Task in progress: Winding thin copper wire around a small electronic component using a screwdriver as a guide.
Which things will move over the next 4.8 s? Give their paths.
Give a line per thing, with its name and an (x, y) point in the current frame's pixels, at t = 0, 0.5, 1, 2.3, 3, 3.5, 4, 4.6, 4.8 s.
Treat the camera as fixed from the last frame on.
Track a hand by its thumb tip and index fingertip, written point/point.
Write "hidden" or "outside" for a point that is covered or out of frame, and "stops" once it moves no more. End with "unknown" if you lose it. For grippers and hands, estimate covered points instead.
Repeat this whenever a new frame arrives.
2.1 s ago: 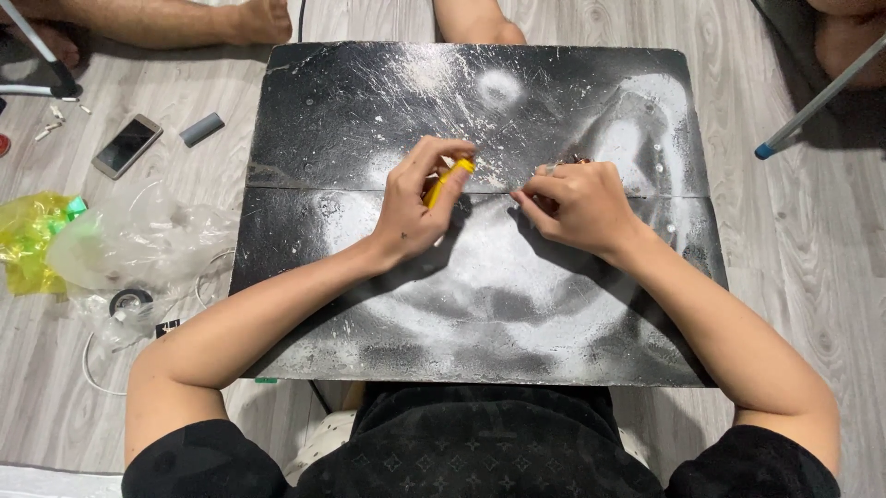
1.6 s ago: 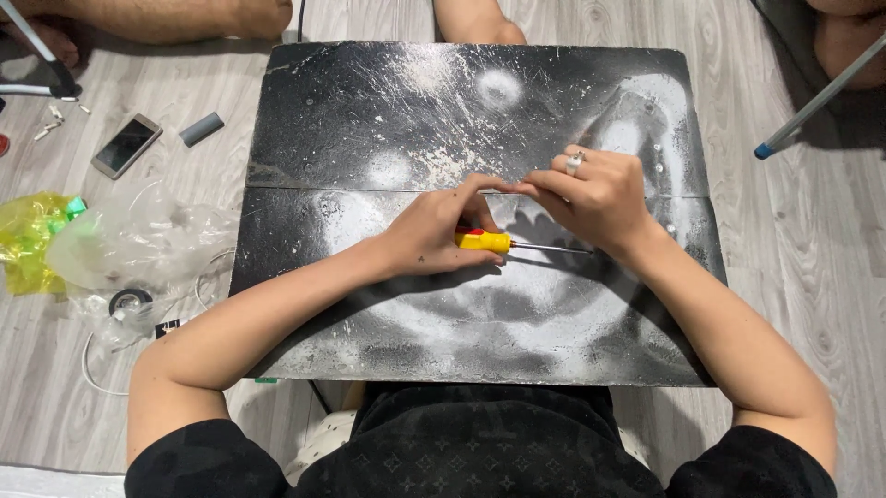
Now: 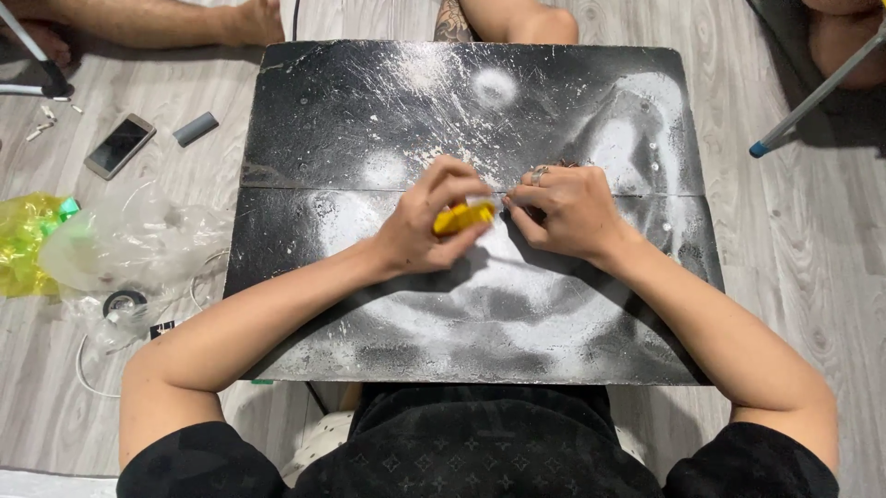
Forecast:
yellow and red screwdriver: (479, 213) (492, 231) (476, 218) (458, 180) (488, 238) (453, 184) (477, 214) (481, 230) (465, 203)
left hand: (486, 220)/(491, 195) (492, 227)/(493, 217) (487, 223)/(476, 210) (465, 180)/(473, 174) (492, 246)/(498, 201) (467, 186)/(467, 186) (486, 214)/(494, 195) (484, 235)/(503, 200) (476, 211)/(477, 205)
right hand: (515, 197)/(525, 207) (522, 181)/(529, 189) (533, 161)/(539, 171) (516, 218)/(513, 218) (529, 186)/(526, 190) (525, 193)/(528, 197) (514, 197)/(497, 205) (519, 185)/(518, 189) (518, 190)/(520, 195)

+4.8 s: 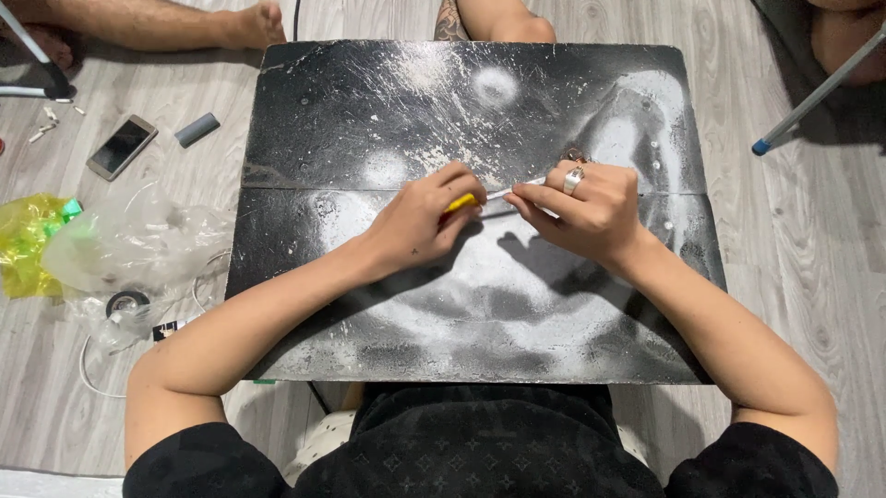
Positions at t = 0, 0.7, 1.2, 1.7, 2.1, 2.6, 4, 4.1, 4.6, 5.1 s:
yellow and red screwdriver: (467, 201) (486, 242) (478, 243) (447, 164) (488, 259) (469, 224) (454, 188) (425, 167) (489, 252) (439, 174)
left hand: (478, 208)/(479, 202) (497, 252)/(500, 203) (486, 257)/(491, 240) (458, 160)/(467, 151) (491, 267)/(500, 192) (484, 234)/(484, 224) (470, 194)/(469, 182) (450, 153)/(456, 149) (487, 258)/(496, 196) (463, 180)/(469, 172)
right hand: (520, 187)/(522, 191) (511, 191)/(513, 194) (510, 197)/(549, 200) (504, 225)/(516, 219) (510, 192)/(516, 197) (530, 172)/(550, 184) (540, 163)/(545, 180) (533, 175)/(541, 188) (518, 192)/(519, 196) (536, 175)/(539, 185)

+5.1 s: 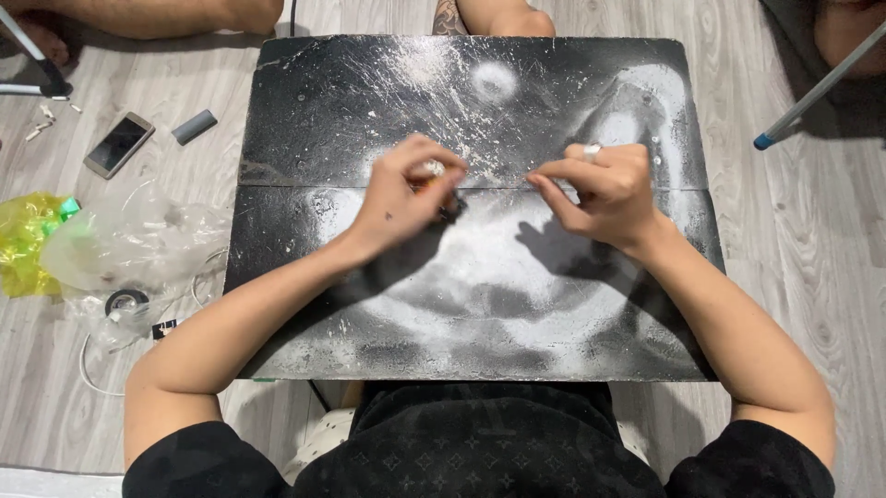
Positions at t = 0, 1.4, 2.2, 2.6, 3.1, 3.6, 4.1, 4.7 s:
yellow and red screwdriver: (438, 172) (432, 181) (477, 249) (445, 172) (469, 185) (479, 242) (442, 164) (488, 242)
left hand: (462, 177)/(468, 169) (441, 148)/(450, 142) (487, 257)/(490, 247) (459, 184)/(460, 158) (478, 185)/(487, 167) (483, 251)/(500, 203) (447, 160)/(463, 160) (491, 248)/(500, 206)
right hand: (535, 172)/(539, 182) (533, 170)/(542, 182) (511, 182)/(542, 193) (529, 173)/(546, 189) (516, 202)/(518, 203) (516, 181)/(529, 192) (515, 205)/(528, 211) (520, 178)/(532, 186)

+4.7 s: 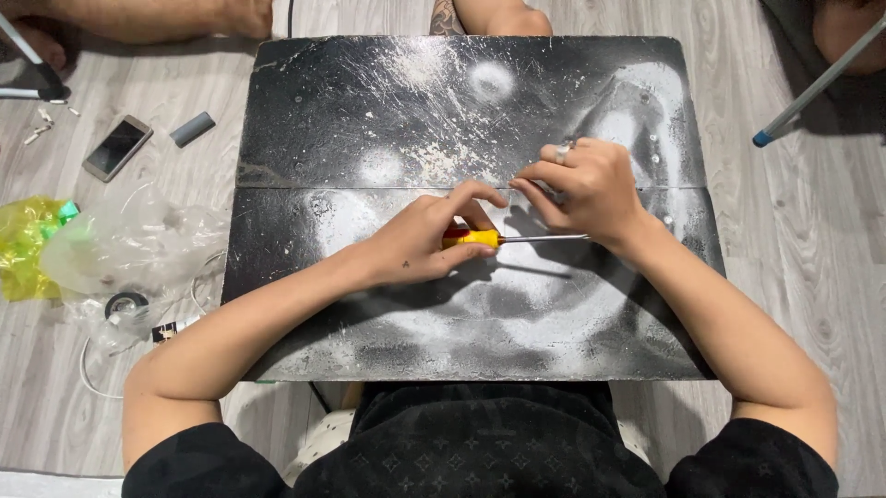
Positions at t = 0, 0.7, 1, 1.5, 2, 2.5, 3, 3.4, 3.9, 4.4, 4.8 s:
yellow and red screwdriver: (486, 239) (462, 196) (458, 181) (486, 226) (473, 209) (454, 172) (485, 236) (483, 276) (457, 191) (479, 221) (481, 264)
left hand: (489, 246)/(498, 204) (475, 203)/(475, 184) (465, 187)/(469, 167) (488, 234)/(506, 217) (477, 217)/(482, 204) (459, 174)/(473, 166) (492, 243)/(502, 229) (485, 282)/(503, 210) (464, 198)/(471, 192) (476, 216)/(489, 182) (486, 269)/(501, 211)
right hand: (518, 174)/(531, 183) (517, 205)/(544, 214) (507, 220)/(525, 223) (515, 184)/(526, 192) (518, 187)/(535, 196) (495, 237)/(492, 232) (505, 220)/(503, 218) (517, 186)/(507, 191) (538, 172)/(532, 174) (517, 204)/(507, 197) (516, 180)/(521, 186)

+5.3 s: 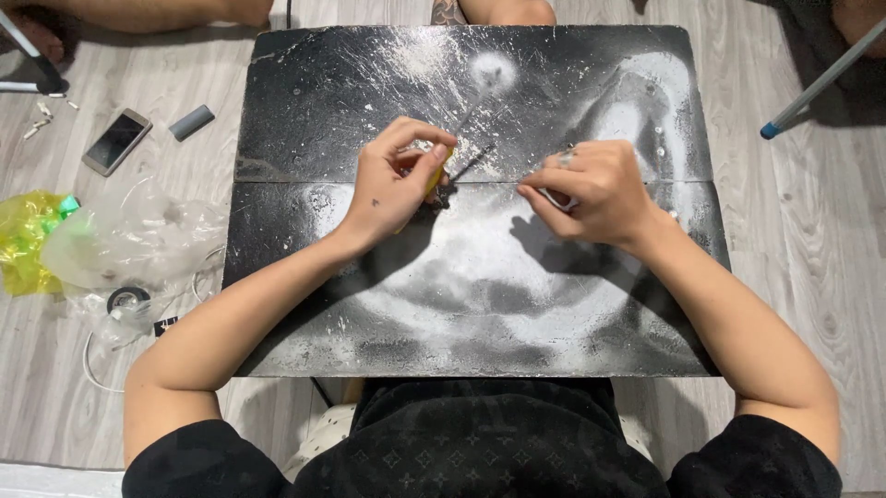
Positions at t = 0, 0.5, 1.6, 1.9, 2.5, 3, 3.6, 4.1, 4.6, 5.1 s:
yellow and red screwdriver: (440, 156) (491, 257) (472, 189) (484, 263) (432, 149) (476, 210) (486, 233) stops
left hand: (440, 147)/(454, 142) (489, 260)/(503, 188) (472, 177)/(482, 157) (485, 264)/(499, 198) (441, 150)/(452, 150) (484, 225)/(484, 184) (494, 244)/(502, 223) (497, 237)/(504, 218) stops
right hand: (523, 180)/(533, 190) (516, 179)/(524, 188) (520, 185)/(525, 196) (511, 177)/(538, 186) (526, 178)/(541, 190) (520, 176)/(534, 190) (518, 174)/(525, 185) (513, 188)/(517, 197) stops

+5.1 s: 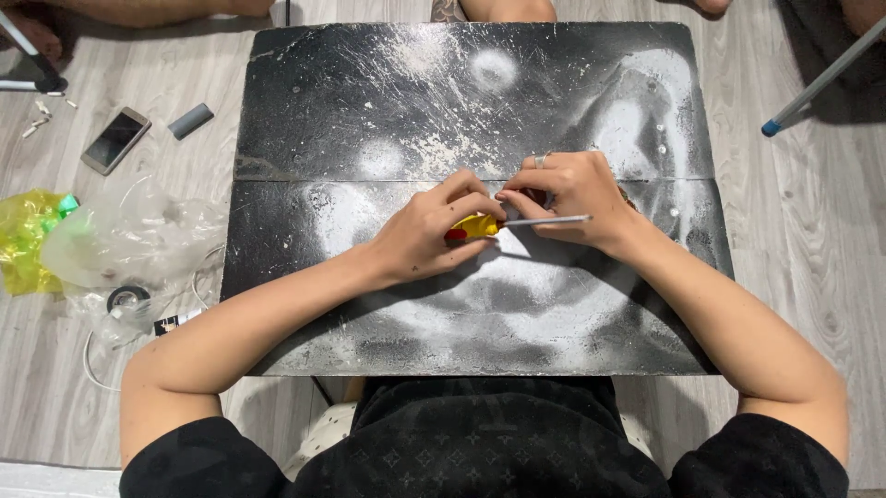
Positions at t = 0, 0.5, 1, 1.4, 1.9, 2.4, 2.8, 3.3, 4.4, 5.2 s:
yellow and red screwdriver: (483, 225) (482, 222) (479, 239) (468, 216) (440, 182) (388, 131) (326, 57) (72, 53) (438, 169) (464, 186)
copper wire coil component: hidden hidden (563, 186) (565, 183) (567, 179) (580, 191) (581, 177) (579, 197) (584, 163) (584, 163)
left hand: (490, 235)/(502, 212) (482, 229)/(493, 188) (484, 253)/(495, 233) (476, 223)/(479, 215) (448, 185)/(449, 179) (394, 127)/(403, 133) (320, 48)/(309, 48) (60, 55)/(62, 44) (439, 172)/(443, 167) (470, 190)/(480, 177)
right hand: (508, 189)/(515, 196) (507, 179)/(525, 187) (501, 197)/(536, 194) (532, 173)/(552, 176) (557, 190)/(548, 169) (580, 218)/(554, 143) (584, 201)/(557, 145) (586, 220)/(551, 172) (609, 141)/(578, 90) (521, 183)/(513, 181)

